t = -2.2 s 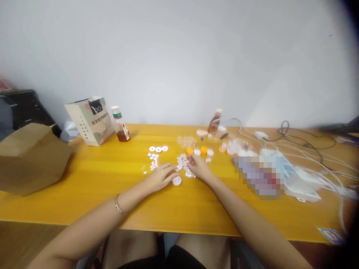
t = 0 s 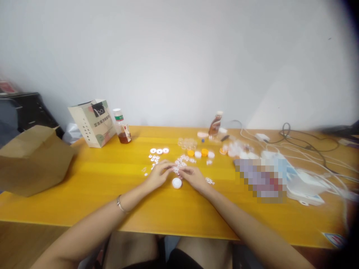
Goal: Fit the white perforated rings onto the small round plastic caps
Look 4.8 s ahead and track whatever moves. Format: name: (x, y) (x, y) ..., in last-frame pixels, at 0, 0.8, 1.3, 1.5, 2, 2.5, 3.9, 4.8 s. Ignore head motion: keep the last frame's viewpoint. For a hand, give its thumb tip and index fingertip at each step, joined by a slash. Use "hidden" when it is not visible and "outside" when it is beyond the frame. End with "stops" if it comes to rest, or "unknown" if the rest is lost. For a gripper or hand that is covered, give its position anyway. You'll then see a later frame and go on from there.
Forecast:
stack of white perforated rings: (176, 170) (176, 171) (176, 170) (176, 170) (177, 171) (179, 166) (183, 170) (175, 163)
left hand: (173, 169)/(177, 166) (174, 170)/(179, 167) (176, 170)/(177, 168) (177, 171)/(177, 169) (177, 171)/(175, 170) (179, 166)/(179, 165) (180, 173)/(184, 173) (176, 164)/(178, 165)
right hand: (178, 171)/(176, 173) (177, 172)/(176, 174) (177, 172)/(175, 174) (177, 172)/(176, 175) (179, 172)/(176, 174) (181, 167)/(180, 171) (186, 163)/(189, 161) (185, 164)/(184, 162)

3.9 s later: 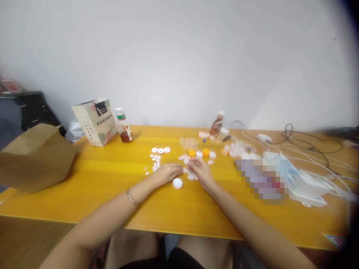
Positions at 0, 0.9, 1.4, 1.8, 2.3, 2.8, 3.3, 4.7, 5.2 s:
stack of white perforated rings: (185, 170) (177, 163) (176, 163) (180, 165) (181, 166) (181, 166) (182, 167) (178, 166) (179, 172)
left hand: (181, 173)/(185, 172) (177, 163)/(180, 164) (177, 164)/(178, 163) (178, 165)/(181, 162) (179, 166)/(181, 164) (179, 165)/(180, 164) (180, 165)/(180, 165) (178, 166)/(178, 163) (180, 173)/(182, 171)
right hand: (188, 162)/(190, 161) (186, 164)/(185, 161) (185, 164)/(186, 165) (185, 164)/(185, 165) (184, 165)/(183, 166) (184, 166)/(184, 168) (184, 165)/(185, 167) (179, 186)/(176, 177) (180, 179)/(178, 174)

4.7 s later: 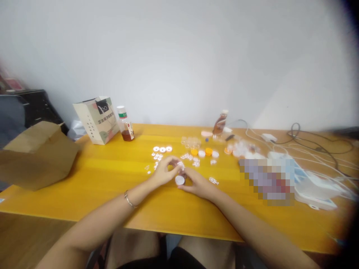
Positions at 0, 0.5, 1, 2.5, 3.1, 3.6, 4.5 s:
round white plastic cap: (179, 180) (183, 176) (182, 176) (183, 176) (184, 169) stops
stack of white perforated rings: (181, 165) (181, 171) (182, 172) (183, 173) (185, 167) stops
clear plastic cover: hidden hidden hidden hidden hidden (185, 142) (176, 157)
left hand: (180, 166)/(181, 163) (182, 172)/(184, 171) (182, 174)/(184, 174) (181, 175)/(185, 174) (181, 157)/(184, 151) (188, 146)/(190, 143) (174, 158)/(175, 153)
right hand: (181, 186)/(178, 176) (182, 179)/(180, 173) (182, 179)/(181, 174) (181, 180)/(181, 174) (184, 173)/(183, 166) (185, 171)/(184, 163) (184, 172)/(181, 167)

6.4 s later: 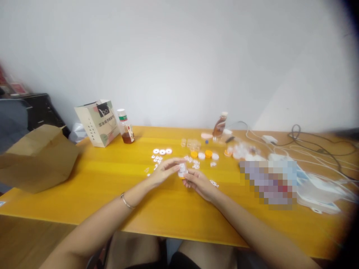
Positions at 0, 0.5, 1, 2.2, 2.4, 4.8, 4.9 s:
left hand: (181, 166)/(186, 161) (181, 168)/(182, 159) (184, 174)/(185, 161) (186, 172)/(185, 162) (185, 172)/(184, 161) (191, 188)/(193, 179) (191, 189)/(193, 179)
right hand: (183, 174)/(181, 176) (184, 175)/(181, 176) (185, 173)/(181, 172) (191, 169)/(188, 170) (190, 169)/(191, 169) unknown

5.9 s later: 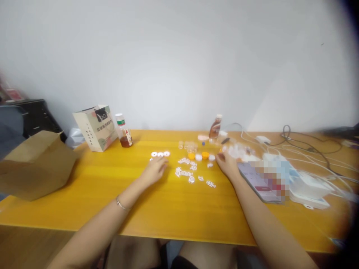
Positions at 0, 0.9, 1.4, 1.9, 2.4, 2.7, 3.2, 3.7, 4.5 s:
white disc with center hole: (154, 154) (154, 154) (154, 154) (148, 155) (171, 171) (173, 182) stops
left hand: (166, 166)/(170, 164) (175, 184)/(174, 184) (147, 156)/(152, 152) (149, 157)/(148, 158) (169, 172)/(171, 169) (173, 186)/(176, 181) (151, 167)/(151, 168) (142, 171)/(144, 171) (157, 171)/(157, 172)
right hand: (217, 156)/(217, 155) (216, 156)/(215, 157) (215, 156)/(214, 157) (215, 156)/(214, 157) (215, 156)/(214, 157) (215, 156)/(214, 157) (214, 156)/(213, 157) (213, 156)/(212, 156) (176, 187)/(173, 178)

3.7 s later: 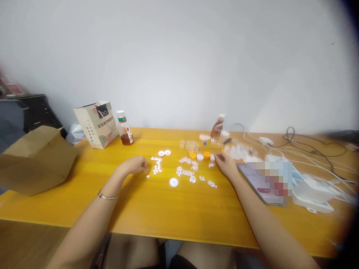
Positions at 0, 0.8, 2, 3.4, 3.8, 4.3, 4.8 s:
small white plastic insert: hidden (158, 166) (174, 177) (174, 177) (174, 177) (174, 178) hidden
left hand: (142, 169)/(144, 170) (157, 170)/(158, 171) (174, 178)/(175, 180) (174, 178)/(174, 180) (174, 179)/(174, 179) stops
right hand: (215, 156)/(214, 156) (177, 187)/(174, 178) (176, 185)/(177, 185) (177, 185)/(174, 181) stops

